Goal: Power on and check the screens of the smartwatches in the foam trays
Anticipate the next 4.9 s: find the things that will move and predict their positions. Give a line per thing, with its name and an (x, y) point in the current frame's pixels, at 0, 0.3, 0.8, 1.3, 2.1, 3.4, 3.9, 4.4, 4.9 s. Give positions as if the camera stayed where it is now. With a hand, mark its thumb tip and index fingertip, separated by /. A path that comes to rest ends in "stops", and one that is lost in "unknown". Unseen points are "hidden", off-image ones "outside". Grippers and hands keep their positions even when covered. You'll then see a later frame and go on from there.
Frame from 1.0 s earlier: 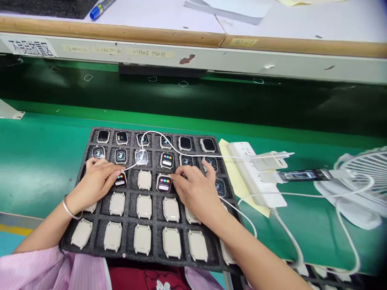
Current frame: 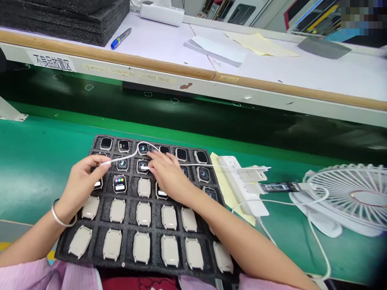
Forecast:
white charging cable: (166, 155) (176, 164) (174, 156) (181, 152) (180, 152) (177, 177) (174, 175) (175, 176) (168, 174)
white charging cable: (239, 206) (264, 259) (302, 213) (297, 211) (298, 253) (289, 211) (287, 211) (285, 211) (240, 220)
beige smartwatch: (189, 219) (189, 219) (189, 219) (189, 219) (189, 219) (191, 219) (193, 222) (189, 195) (189, 195)
beige smartwatch: (169, 217) (169, 217) (169, 217) (169, 217) (169, 217) (169, 217) (169, 217) (169, 217) (175, 222)
left hand: (111, 164)/(110, 162) (146, 192)/(150, 195) (148, 190)/(151, 191) (149, 179)/(147, 177) (148, 181)/(145, 179) (92, 211)/(96, 198) (89, 199)/(96, 194) (90, 200)/(98, 197) (92, 200)/(96, 200)
right hand: (154, 167)/(149, 170) (219, 197)/(214, 200) (236, 229)/(226, 228) (235, 219)/(223, 218) (234, 218)/(219, 214) (206, 211)/(198, 214) (205, 211)/(197, 215) (208, 210)/(204, 214) (188, 216)/(180, 219)

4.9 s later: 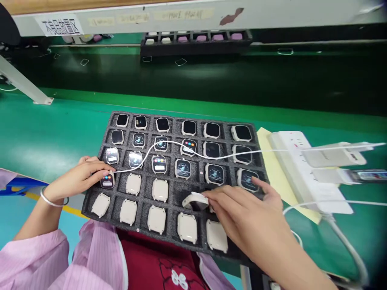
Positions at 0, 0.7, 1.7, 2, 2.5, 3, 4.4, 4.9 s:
white charging cable: (190, 151) (198, 151) (202, 133) (203, 129) (215, 131) (227, 129) (224, 119) (216, 171)
white charging cable: (293, 207) (309, 244) (294, 225) (296, 229) (312, 257) outside outside (338, 259)
beige smartwatch: (107, 180) (109, 156) stops
beige smartwatch: (195, 201) (187, 196) (183, 172) stops
beige smartwatch: (133, 184) (136, 187) (132, 163) stops
beige smartwatch: (160, 190) (160, 190) (160, 190) (160, 190) (160, 190) (167, 164) (156, 166) (155, 165)
beige smartwatch: (254, 246) (254, 246) (254, 246) (254, 246) (254, 246) (249, 212) (262, 218) (263, 217)
beige smartwatch: (216, 235) (216, 235) (216, 235) (216, 235) (216, 235) (216, 235) (216, 235) (215, 206)
left hand: (109, 172)/(114, 174) (134, 187)/(141, 184) (133, 154)/(137, 160) (135, 154)/(135, 160) (153, 163)/(150, 165) (172, 168)/(169, 166) (167, 157)/(155, 159) (105, 181)/(103, 184)
right hand: (212, 196)/(201, 198) (202, 188)/(195, 192) (199, 163)/(194, 171) (199, 161)/(195, 170) (271, 183)/(259, 183) (290, 229)/(266, 221) (284, 207)/(267, 209) (245, 221)/(227, 219)

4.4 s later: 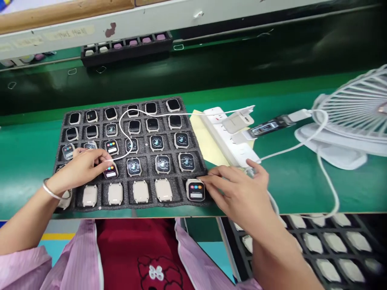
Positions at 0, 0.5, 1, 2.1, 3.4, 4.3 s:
white charging cable: (151, 115) (158, 160) (154, 158) (153, 161) (148, 164) (151, 162)
white charging cable: (272, 201) (231, 207) (237, 164) (182, 178) (203, 191) (217, 202)
left hand: (113, 160)/(109, 164) (58, 201)/(58, 204) (63, 208)/(70, 192) (56, 196)/(70, 188) (62, 189)/(62, 192) (79, 192)/(91, 188)
right hand: (208, 175)/(201, 181) (178, 198)/(169, 201) (174, 179)/(171, 183) (175, 179)/(177, 182) (147, 187)/(147, 187) (150, 185)/(146, 186)

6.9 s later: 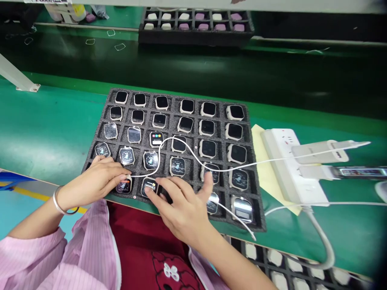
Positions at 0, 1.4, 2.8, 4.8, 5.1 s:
black foam tray of smartwatches: (168, 151) (168, 151) (168, 151) (101, 145) (98, 138)
white charging cable: (203, 164) (197, 165) (282, 249) (386, 175) (386, 175)
white charging cable: (245, 227) (245, 227) (299, 241) hidden hidden
beige smartwatch: (135, 135) (135, 135) (135, 135) (95, 98) (100, 96)
beige smartwatch: (179, 144) (179, 144) (179, 144) (95, 135) (94, 130)
beige smartwatch: (157, 139) (157, 139) (157, 139) (93, 116) (97, 113)
beige smartwatch: (239, 179) (239, 179) (239, 179) (61, 188) (56, 169)
beige smartwatch: (103, 150) (103, 150) (103, 150) (73, 80) (85, 75)
beige smartwatch: (210, 172) (210, 172) (210, 172) (68, 161) (67, 148)
beige smartwatch: (177, 167) (177, 167) (177, 167) (75, 136) (78, 126)
beige smartwatch: (127, 155) (127, 155) (127, 155) (74, 97) (86, 92)
beige smartwatch: (151, 160) (151, 160) (151, 160) (71, 114) (79, 107)
beige smartwatch: (242, 209) (242, 209) (242, 209) (32, 187) (37, 164)
beige smartwatch: (212, 203) (212, 203) (212, 203) (39, 161) (44, 142)
beige smartwatch: hidden hidden (97, 174) (56, 80) (68, 76)
beige smartwatch: (181, 189) (181, 189) (181, 189) (51, 139) (57, 126)
beige smartwatch: (124, 185) (124, 185) (121, 178) (59, 99) (69, 91)
beige smartwatch: (150, 188) (150, 191) (146, 183) (55, 116) (64, 107)
left hand: (129, 179)/(130, 182) (129, 178)/(131, 179) (185, 260)/(182, 245) (86, 204)/(46, 201) (48, 184)/(29, 170)
right hand: (161, 196)/(148, 191) (162, 182)/(157, 185) outside/(371, 234) (187, 120)/(182, 103) (137, 79)/(140, 76)

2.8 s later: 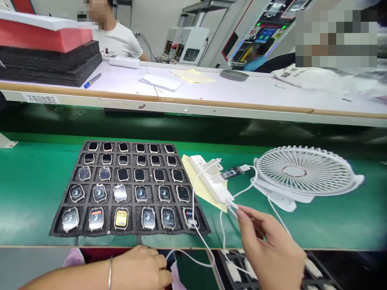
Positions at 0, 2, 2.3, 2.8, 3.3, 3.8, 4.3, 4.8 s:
black foam tray of smartwatches: (131, 184) (76, 187) (72, 182) (94, 189) (125, 191) (127, 193) (130, 197) (122, 200)
white charging cable: (200, 234) (200, 175) stops
beige smartwatch: (105, 173) (73, 150) (77, 147) (109, 170) (147, 180) (149, 180) (153, 188) (147, 185)
beige smartwatch: (139, 174) (72, 178) (71, 174) (78, 186) (113, 186) (115, 186) (118, 192) (112, 188)
beige smartwatch: (123, 174) (72, 162) (75, 159) (95, 178) (130, 183) (132, 183) (136, 191) (129, 185)
beige smartwatch: (183, 193) (31, 237) (25, 220) (21, 185) (71, 173) (71, 173) (74, 176) (70, 172)
beige smartwatch: (77, 193) (60, 139) (68, 134) (117, 150) (158, 162) (159, 162) (164, 169) (161, 164)
beige smartwatch: (164, 193) (43, 206) (41, 194) (47, 178) (90, 172) (91, 171) (94, 176) (89, 171)
beige smartwatch: (141, 193) (53, 180) (55, 172) (76, 170) (113, 170) (114, 169) (117, 175) (112, 172)
beige smartwatch: (100, 193) (57, 150) (66, 144) (106, 157) (146, 166) (146, 165) (149, 171) hidden
beige smartwatch: (120, 193) (54, 162) (59, 156) (91, 163) (129, 166) (131, 167) (135, 173) (127, 171)
beige smartwatch: (190, 217) outside outside (28, 170) (73, 158) (76, 159) stops
beige smartwatch: (168, 217) (12, 209) (16, 191) (47, 163) (92, 156) (94, 157) (99, 161) (94, 157)
beige smartwatch: (71, 218) (45, 140) (55, 135) (111, 142) (152, 150) (153, 150) (158, 156) (156, 152)
beige smartwatch: (149, 218) (29, 186) (34, 174) (69, 158) (108, 156) (109, 156) (113, 160) hidden
beige smartwatch: (96, 218) (44, 151) (52, 145) (101, 147) (140, 152) (141, 152) (145, 157) (141, 153)
beige smartwatch: (121, 218) (37, 166) (45, 157) (87, 152) (125, 154) (126, 154) (130, 159) hidden
left hand: outside/(161, 281) (55, 257)/(8, 260) (11, 240)/outside outside/(10, 173) (55, 154)/(66, 154) (74, 152)/(76, 153) (78, 163)/(78, 152) (80, 160)/(76, 153)
right hand: (238, 215)/(236, 211) (137, 160)/(134, 149) (107, 135)/(110, 132) (147, 176)/(155, 181) (181, 180)/(178, 176) (170, 149)/(167, 147) (171, 153)/(169, 151) (95, 161)/(95, 155)

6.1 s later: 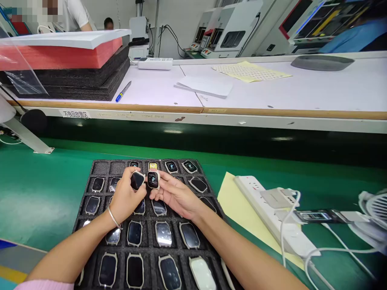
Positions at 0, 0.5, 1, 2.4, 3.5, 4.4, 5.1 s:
black foam tray of smartwatches: (150, 219) (150, 219) (150, 219) (150, 219) (150, 219) (153, 205) (151, 213)
beige smartwatch: (180, 209) (180, 209) (180, 209) (180, 209) (180, 209) (184, 201) (182, 205)
beige smartwatch: (140, 207) (140, 207) (140, 207) (140, 207) (140, 207) (142, 194) (142, 202)
beige smartwatch: (159, 207) (159, 207) (159, 207) (159, 207) (159, 207) (162, 198) (161, 202)
beige smartwatch: (97, 184) (97, 184) (97, 184) (97, 184) (97, 184) (105, 173) (104, 176)
beige smartwatch: (114, 184) (114, 184) (114, 184) (114, 184) hidden (122, 174) hidden
beige smartwatch: (137, 180) (137, 180) (138, 182) (138, 183) (130, 173) (87, 175) (140, 174)
beige smartwatch: (153, 180) (154, 181) (154, 182) (154, 183) (157, 177) (226, 184) (176, 174)
left hand: (142, 184)/(140, 171) (143, 184)/(139, 172) (143, 186)/(141, 173) (144, 187)/(142, 175) (135, 176)/(133, 165) (95, 174)/(89, 169) (144, 181)/(146, 163)
right hand: (157, 180)/(149, 171) (159, 183)/(151, 172) (160, 184)/(150, 172) (160, 187)/(149, 174) (162, 179)/(155, 167) (228, 186)/(225, 178) (181, 177)/(174, 164)

